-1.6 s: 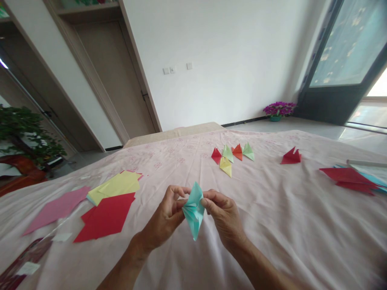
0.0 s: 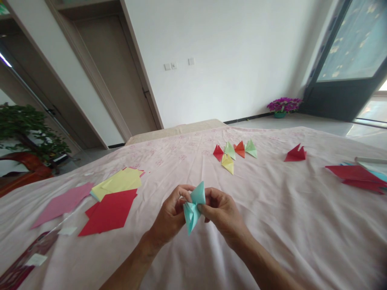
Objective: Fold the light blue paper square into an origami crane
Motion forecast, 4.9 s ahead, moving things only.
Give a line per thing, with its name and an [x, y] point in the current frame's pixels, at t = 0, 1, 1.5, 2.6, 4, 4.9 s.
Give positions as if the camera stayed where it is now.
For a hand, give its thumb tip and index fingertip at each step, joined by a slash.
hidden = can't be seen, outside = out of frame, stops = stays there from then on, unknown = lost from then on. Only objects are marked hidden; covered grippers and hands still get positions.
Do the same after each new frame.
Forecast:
light blue folded paper: [194, 208] [195, 204] [194, 205] [190, 195] [193, 191] [197, 199]
left hand: [198, 211]/[190, 204] [200, 213]/[193, 207] [199, 214]/[195, 207] [187, 199]/[184, 197] [185, 198]/[187, 197] [197, 204]/[199, 198]
right hand: [198, 206]/[198, 203] [201, 192]/[200, 207] [202, 194]/[201, 200] [201, 200]/[195, 201] [202, 198]/[200, 201] [203, 194]/[196, 199]

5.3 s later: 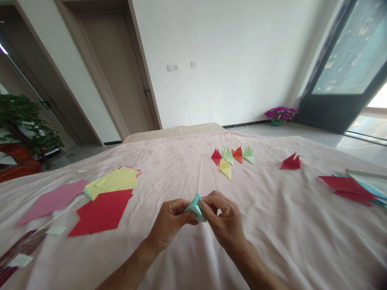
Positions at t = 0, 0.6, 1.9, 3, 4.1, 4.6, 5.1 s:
light blue folded paper: [196, 208] [195, 205] [201, 203] [187, 195] [190, 208] [202, 202] [197, 203]
left hand: [199, 213]/[200, 209] [200, 210]/[199, 212] [197, 211]/[195, 214] [186, 202]/[188, 202] [191, 211]/[181, 196] [186, 204]/[191, 205] [189, 205]/[190, 207]
right hand: [201, 202]/[198, 211] [195, 215]/[195, 196] [213, 190]/[209, 191] [194, 209]/[189, 207] [201, 207]/[194, 206] [208, 197]/[205, 197] [201, 201]/[201, 199]

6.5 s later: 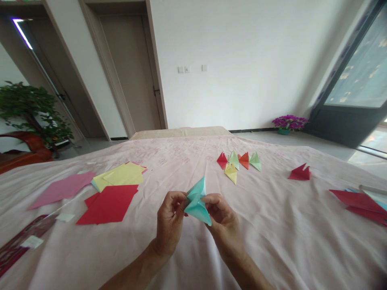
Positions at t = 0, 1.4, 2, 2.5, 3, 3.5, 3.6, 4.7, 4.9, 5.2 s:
light blue folded paper: [198, 202] [198, 207] [197, 205] [200, 202] [197, 196] [201, 211] [201, 211] [204, 221] [201, 209] [202, 206]
left hand: [187, 200]/[186, 201] [190, 210]/[189, 208] [193, 204]/[192, 199] [199, 213]/[198, 199] [197, 202]/[197, 201] [200, 212]/[200, 212] [200, 213]/[199, 213] [202, 221]/[200, 222] [201, 211]/[200, 212] [203, 209]/[201, 209]
right hand: [200, 212]/[202, 204] [202, 209]/[196, 207] [203, 209]/[204, 211] [206, 209]/[207, 214] [209, 207]/[204, 205] [209, 205]/[208, 204] [209, 206]/[210, 205] [219, 203]/[220, 208] [217, 203]/[218, 209] [210, 207]/[212, 212]

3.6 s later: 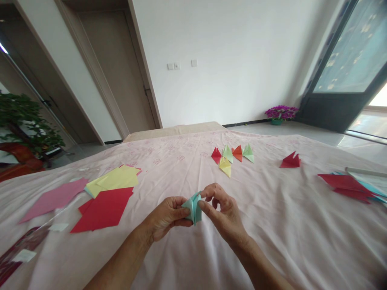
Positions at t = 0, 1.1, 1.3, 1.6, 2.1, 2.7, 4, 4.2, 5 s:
light blue folded paper: [193, 207] [196, 216] [194, 205] [194, 202] [197, 205] [197, 206] [196, 211] [196, 205] [187, 197]
left hand: [192, 209]/[193, 209] [194, 217]/[193, 218] [193, 207]/[193, 208] [195, 205]/[194, 205] [200, 210]/[198, 209] [199, 209]/[196, 208] [186, 194]/[194, 204] [190, 198]/[192, 208] [190, 200]/[189, 199]
right hand: [200, 201]/[201, 201] [209, 198]/[211, 203] [208, 198]/[209, 203] [202, 202]/[204, 207] [211, 194]/[211, 199] [199, 200]/[198, 199] [213, 194]/[214, 205] [213, 190]/[205, 189] [196, 202]/[199, 194]

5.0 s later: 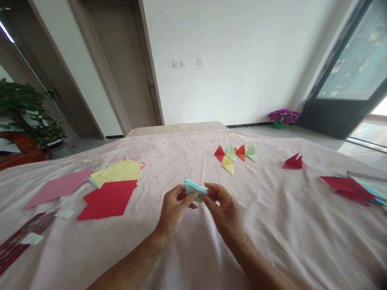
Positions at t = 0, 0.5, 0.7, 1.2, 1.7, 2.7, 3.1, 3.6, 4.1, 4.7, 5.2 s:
left hand: [197, 193]/[196, 192] [196, 192]/[196, 191] [198, 193]/[198, 191] [199, 195]/[192, 179] [196, 192]/[199, 190] [193, 196]/[194, 194] [195, 196]/[195, 194] [197, 196]/[198, 195] [199, 196]/[197, 194] [199, 195]/[198, 192] [199, 195]/[201, 193]
right hand: [203, 195]/[206, 188] [204, 196]/[204, 201] [206, 199]/[202, 197] [209, 195]/[205, 191] [204, 202]/[202, 192] [212, 207]/[200, 198] [207, 208]/[203, 201] [207, 206]/[205, 200] [208, 201]/[205, 198] [212, 196]/[206, 195] [211, 195]/[207, 195]

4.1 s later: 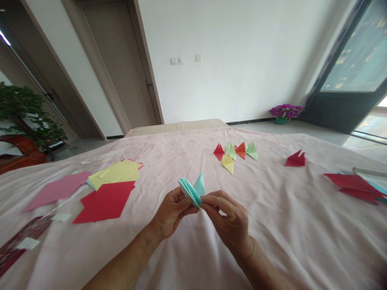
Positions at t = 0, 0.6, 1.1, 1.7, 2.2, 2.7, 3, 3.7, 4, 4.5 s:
light blue folded paper: [193, 192] [193, 190] [193, 192] [192, 193] [188, 190] [191, 192] [191, 194] [195, 205] [200, 199] [204, 206]
left hand: [194, 198]/[193, 196] [194, 197]/[194, 193] [195, 197]/[197, 194] [194, 196]/[191, 195] [190, 195]/[188, 195] [192, 195]/[189, 188] [192, 195]/[192, 194] [197, 201]/[196, 203] [202, 204]/[201, 210] [208, 213]/[204, 223]
right hand: [203, 204]/[200, 201] [208, 199]/[202, 197] [207, 198]/[202, 198] [204, 199]/[199, 200] [199, 199]/[200, 194] [203, 200]/[202, 192] [198, 198]/[197, 193] [199, 197]/[199, 202] [205, 192]/[207, 202] [210, 187]/[209, 195]

